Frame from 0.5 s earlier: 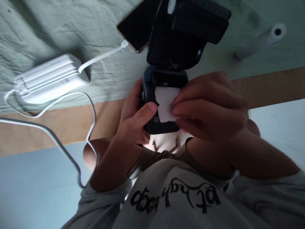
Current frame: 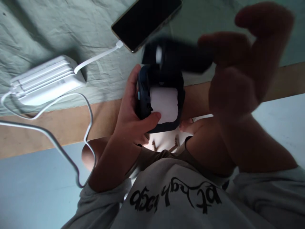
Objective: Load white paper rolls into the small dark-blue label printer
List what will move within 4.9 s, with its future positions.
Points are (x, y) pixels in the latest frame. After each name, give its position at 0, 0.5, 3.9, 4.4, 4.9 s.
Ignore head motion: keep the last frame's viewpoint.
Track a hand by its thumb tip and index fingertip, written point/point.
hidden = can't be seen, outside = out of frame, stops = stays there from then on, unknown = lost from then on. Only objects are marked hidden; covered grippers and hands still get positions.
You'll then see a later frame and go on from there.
dark-blue label printer: (161, 95) (160, 97) (165, 100) stops
white paper roll with narrow core: (255, 41) (255, 41) (255, 41) (245, 55) (179, 106)
white paper roll with wide dark core: (164, 103) (163, 117) (201, 67) stops
left hand: (160, 115)/(139, 69) (156, 100)/(150, 84) (152, 91)/(158, 85) (148, 97)/(158, 83) (148, 100)/(158, 84)
right hand: (220, 79)/(233, 17) (167, 106)/(165, 70) (235, 58)/(263, 16) (234, 70)/(247, 31) (174, 109)/(180, 81)

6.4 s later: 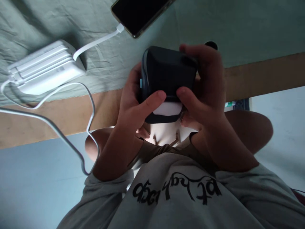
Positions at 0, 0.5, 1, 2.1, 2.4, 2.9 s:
dark-blue label printer: (167, 83) (164, 83) (165, 81) (162, 83) (158, 82) (162, 87)
white paper roll with narrow core: (168, 109) (166, 108) (169, 106) (161, 100) (156, 93) (159, 96)
right hand: (178, 96)/(184, 54) (176, 96)/(176, 58) (179, 100)/(177, 54) (177, 91)/(171, 52) (175, 93)/(168, 54) (174, 91)/(171, 56)

